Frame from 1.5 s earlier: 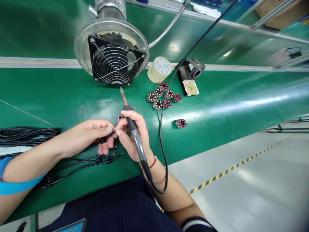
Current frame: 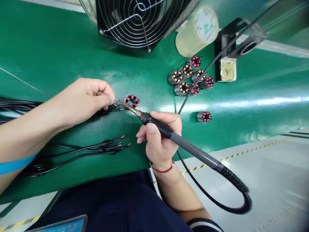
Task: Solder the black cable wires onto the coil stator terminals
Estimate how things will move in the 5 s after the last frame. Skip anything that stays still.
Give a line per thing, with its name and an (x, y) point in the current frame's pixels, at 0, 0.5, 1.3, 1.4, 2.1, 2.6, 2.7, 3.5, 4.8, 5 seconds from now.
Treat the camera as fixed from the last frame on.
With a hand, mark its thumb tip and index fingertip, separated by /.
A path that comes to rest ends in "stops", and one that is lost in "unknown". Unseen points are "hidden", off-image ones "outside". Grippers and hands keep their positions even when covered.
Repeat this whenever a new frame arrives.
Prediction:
soldering iron: (175, 137) (172, 136) (165, 129) (156, 121) (136, 107) (142, 110) (142, 110) (140, 106) (173, 148) (173, 149)
solder wire: (29, 85) (32, 86) (27, 84) (26, 83) (19, 77) (31, 60) (35, 56) (37, 70) (61, 86) (60, 86)
bundled black cable: (27, 107) (27, 107) (25, 107) (24, 107) (18, 110) (19, 110) (20, 109) (24, 109) (44, 109) (43, 109)
left hand: (111, 101)/(112, 106) (112, 101)/(111, 106) (111, 101)/(112, 104) (111, 101)/(112, 104) (108, 98)/(108, 98) (112, 98)/(113, 100) (112, 98)/(113, 101) (111, 99)/(111, 103) (117, 99)/(114, 105) (117, 99)/(114, 104)
right hand: (147, 126)/(150, 115) (148, 124)/(148, 116) (141, 105)/(138, 88) (134, 103)/(128, 87) (121, 105)/(120, 80) (124, 102)/(127, 78) (122, 102)/(127, 78) (127, 100)/(122, 79) (148, 132)/(152, 125) (148, 132)/(152, 125)

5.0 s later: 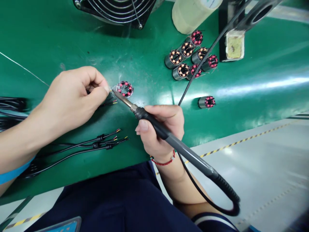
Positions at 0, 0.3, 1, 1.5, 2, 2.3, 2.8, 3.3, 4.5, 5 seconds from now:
soldering iron: (170, 139) (162, 121) (132, 93) (133, 91) (137, 97) (134, 94) (166, 123) (177, 135) (171, 120) (129, 97)
solder wire: (31, 74) (29, 72) (22, 76) (16, 64) (17, 61) (23, 65) (32, 70) (40, 73) (39, 74) (29, 70)
bundled black cable: (14, 104) (12, 105) (6, 105) outside (1, 106) (6, 105) (10, 105) (21, 104) (18, 105) (9, 105)
left hand: (106, 88)/(104, 95) (107, 88)/(104, 96) (106, 86)/(103, 93) (106, 88)/(104, 91) (106, 91)/(107, 97) (106, 92)/(106, 97) (107, 94)/(108, 100) (105, 94)/(107, 99) (105, 94)/(107, 98) (109, 92)/(108, 96)
right hand: (140, 122)/(145, 113) (134, 111)/(135, 86) (120, 93)/(111, 63) (116, 92)/(109, 59) (123, 97)/(112, 66) (122, 91)/(109, 68) (144, 109)/(141, 95) (150, 119)/(147, 115) (140, 112)/(142, 89) (126, 93)/(105, 70)

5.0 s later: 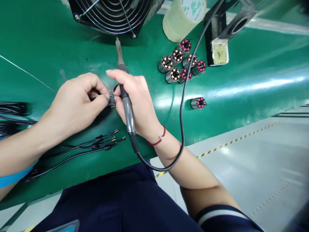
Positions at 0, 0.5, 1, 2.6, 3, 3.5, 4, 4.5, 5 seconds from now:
soldering iron: (126, 100) (128, 97) (131, 99) (127, 102) (129, 105) (136, 101) (167, 80) (139, 108) (133, 104)
solder wire: (34, 77) (23, 69) (26, 85) (23, 65) hidden hidden hidden hidden outside
pink coil stator: (118, 92) (119, 93) (122, 98) (117, 100) (120, 97) (126, 95) (93, 53) stops
copper coil stator: (166, 64) (166, 64) (166, 64) (166, 64) (166, 64) (166, 64) (165, 63) (120, 93) (122, 98)
bundled black cable: (14, 109) (4, 109) (10, 110) (1, 110) hidden outside outside stops
left hand: (107, 96)/(106, 99) (103, 97)/(102, 100) (110, 95)/(105, 101) (111, 102)/(106, 110) outside outside outside/(10, 84) (107, 95)/(103, 102) (117, 93)/(107, 99)
right hand: (123, 96)/(103, 75) (120, 97)/(108, 73) (120, 102)/(109, 78) (119, 94)/(107, 76) (118, 104)/(111, 80) (122, 98)/(124, 74) (162, 79)/(162, 55) (133, 103)/(118, 79) (122, 105)/(114, 82)

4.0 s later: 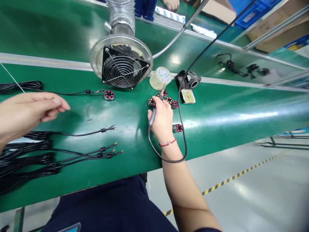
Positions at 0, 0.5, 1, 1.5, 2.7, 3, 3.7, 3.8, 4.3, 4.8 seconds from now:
soldering iron: (154, 112) (135, 129) (131, 126) (134, 125) (134, 125) (139, 129) (140, 129) (139, 128) (136, 129) (150, 131)
solder wire: (14, 81) (44, 74) (62, 87) (72, 95) (67, 102) (67, 102) (69, 105) (70, 107) (75, 99) (71, 102)
copper coil stator: (152, 103) (123, 119) (124, 122) (127, 121) stops
bundled black cable: (41, 137) (41, 137) (41, 137) (41, 137) (37, 133) (38, 126) (42, 126) (43, 127) (46, 129) (45, 130)
left hand: (63, 103)/(64, 111) (115, 119)/(112, 123) (121, 119)/(114, 122) (119, 116)/(115, 119) (106, 130)/(105, 128) (112, 125)/(108, 127) (116, 123)/(116, 125) (116, 117)/(114, 123) (118, 123)/(115, 129) (117, 116)/(114, 120)
right hand: (151, 111)/(151, 98) (131, 125)/(123, 111) (124, 127)/(120, 112) (125, 124)/(125, 111) (129, 126)/(126, 110) (129, 124)/(128, 110) (124, 123)/(128, 110) (124, 123)/(127, 110) (122, 125)/(126, 112) (136, 124)/(137, 113)

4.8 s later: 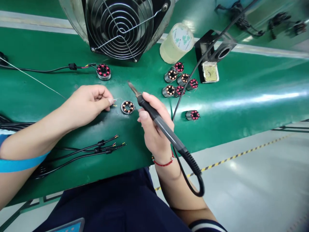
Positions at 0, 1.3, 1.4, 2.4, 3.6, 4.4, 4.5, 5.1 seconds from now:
soldering iron: (160, 122) (158, 120) (153, 117) (133, 109) (163, 140) (155, 129) (154, 127) (132, 105)
solder wire: (41, 82) (52, 86) (51, 86) (44, 73) (62, 85) (62, 89) (62, 88) (56, 83)
bundled black cable: (14, 125) (25, 125) (24, 125) (17, 128) (37, 127) (38, 127) (37, 127) (32, 126)
left hand: (114, 102)/(110, 107) (113, 100)/(111, 105) (114, 100)/(113, 106) (110, 101)/(110, 103) (112, 107)/(109, 113) (112, 106)/(110, 111) (112, 107)/(111, 111) (113, 104)/(111, 107)
right hand: (141, 113)/(141, 97) (142, 113)/(141, 99) (138, 108)/(138, 92) (119, 104)/(116, 85) (140, 131)/(143, 122) (138, 124)/(138, 106) (136, 113)/(131, 98) (126, 101)/(114, 89)

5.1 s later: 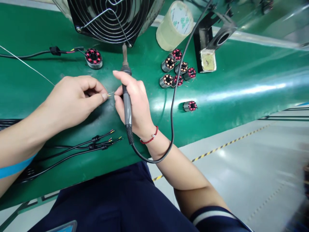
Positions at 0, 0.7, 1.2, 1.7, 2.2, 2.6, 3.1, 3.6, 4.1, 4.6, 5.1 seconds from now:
soldering iron: (127, 97) (125, 103) (129, 103) (132, 103) (131, 102) (159, 129) (166, 133) (166, 133) (150, 112) (129, 101) (132, 102)
solder wire: (34, 70) (27, 70) (29, 56) (32, 55) (34, 69) (39, 72) (50, 79) (51, 80) (44, 75) (31, 73) (20, 83)
copper coil stator: (121, 97) (119, 102) (122, 103) (124, 103) (124, 101) (123, 97) (123, 97) (123, 97) (121, 97) (120, 98) (120, 103)
bundled black cable: (9, 122) outside outside (2, 125) (5, 125) (13, 123) (25, 121) (26, 120) (19, 122) (3, 124) outside
left hand: (107, 96)/(104, 99) (104, 97)/(105, 98) (106, 97)/(105, 100) (107, 99)/(107, 104) (107, 100)/(106, 104) (110, 101)/(107, 107) (110, 100)/(108, 106) (111, 100)/(108, 105) (110, 101)/(108, 104) (103, 104)/(102, 95) (108, 97)/(102, 102)
right hand: (120, 91)/(107, 78) (114, 99)/(105, 81) (115, 100)/(109, 77) (120, 100)/(109, 82) (119, 98)/(112, 80) (140, 117)/(141, 107) (144, 125)/(143, 118) (144, 125)/(144, 117) (129, 98)/(121, 84) (121, 100)/(112, 80) (126, 105)/(115, 80)

